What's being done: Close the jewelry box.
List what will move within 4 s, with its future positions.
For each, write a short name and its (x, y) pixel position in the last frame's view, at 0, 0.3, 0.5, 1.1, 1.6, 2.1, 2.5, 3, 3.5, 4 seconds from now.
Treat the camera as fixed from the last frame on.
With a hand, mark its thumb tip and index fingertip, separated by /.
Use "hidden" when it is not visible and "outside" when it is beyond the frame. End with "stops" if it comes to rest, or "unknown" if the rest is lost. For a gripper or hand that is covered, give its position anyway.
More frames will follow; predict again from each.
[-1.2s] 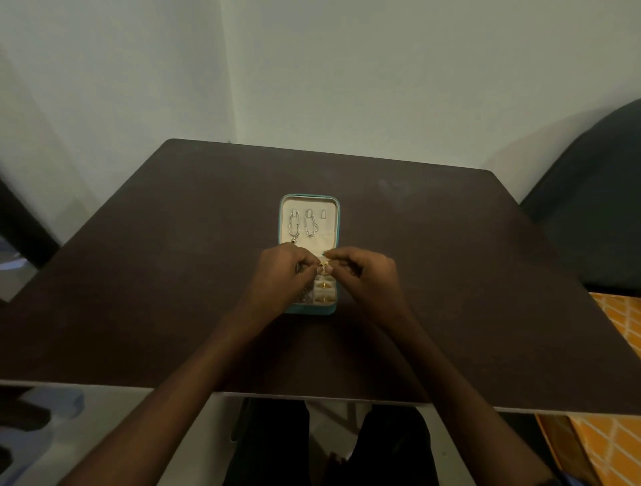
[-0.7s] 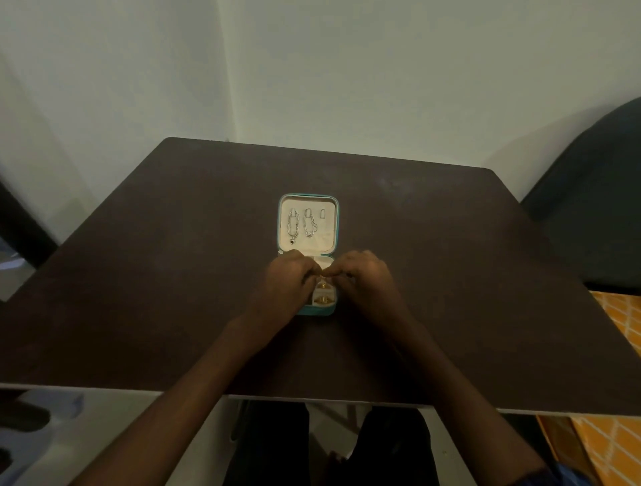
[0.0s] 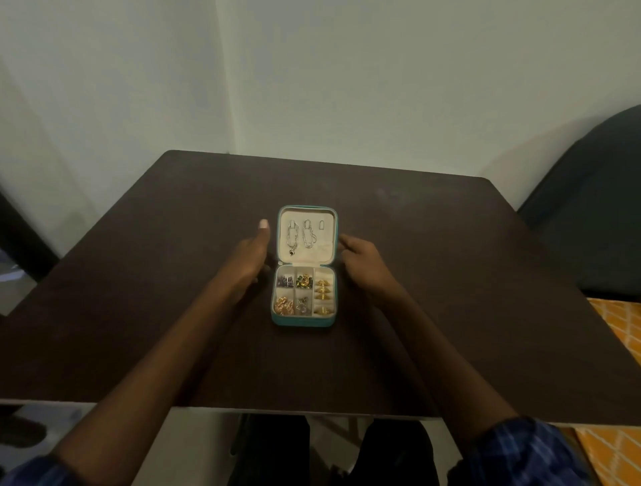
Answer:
turquoise jewelry box: (306, 268) (306, 275) (304, 290) (302, 289) (300, 292) (305, 290) (306, 293) (303, 293) (285, 275) (282, 253)
left hand: (267, 221)/(279, 248) (250, 219)/(286, 239) (265, 256)/(284, 254) (272, 260)/(275, 264) (318, 328)/(314, 316) (328, 274)/(309, 244) (325, 283)/(308, 250) (308, 278)/(304, 251) (283, 294)/(270, 248) (282, 271)/(269, 232)
right hand: (340, 252)/(326, 244) (345, 256)/(327, 239) (327, 299)/(329, 267) (310, 308)/(314, 258) (306, 313)/(312, 262) (311, 323)/(330, 330) (347, 295)/(345, 292) (326, 294)/(332, 276) (300, 302)/(300, 260) (299, 280)/(291, 243)

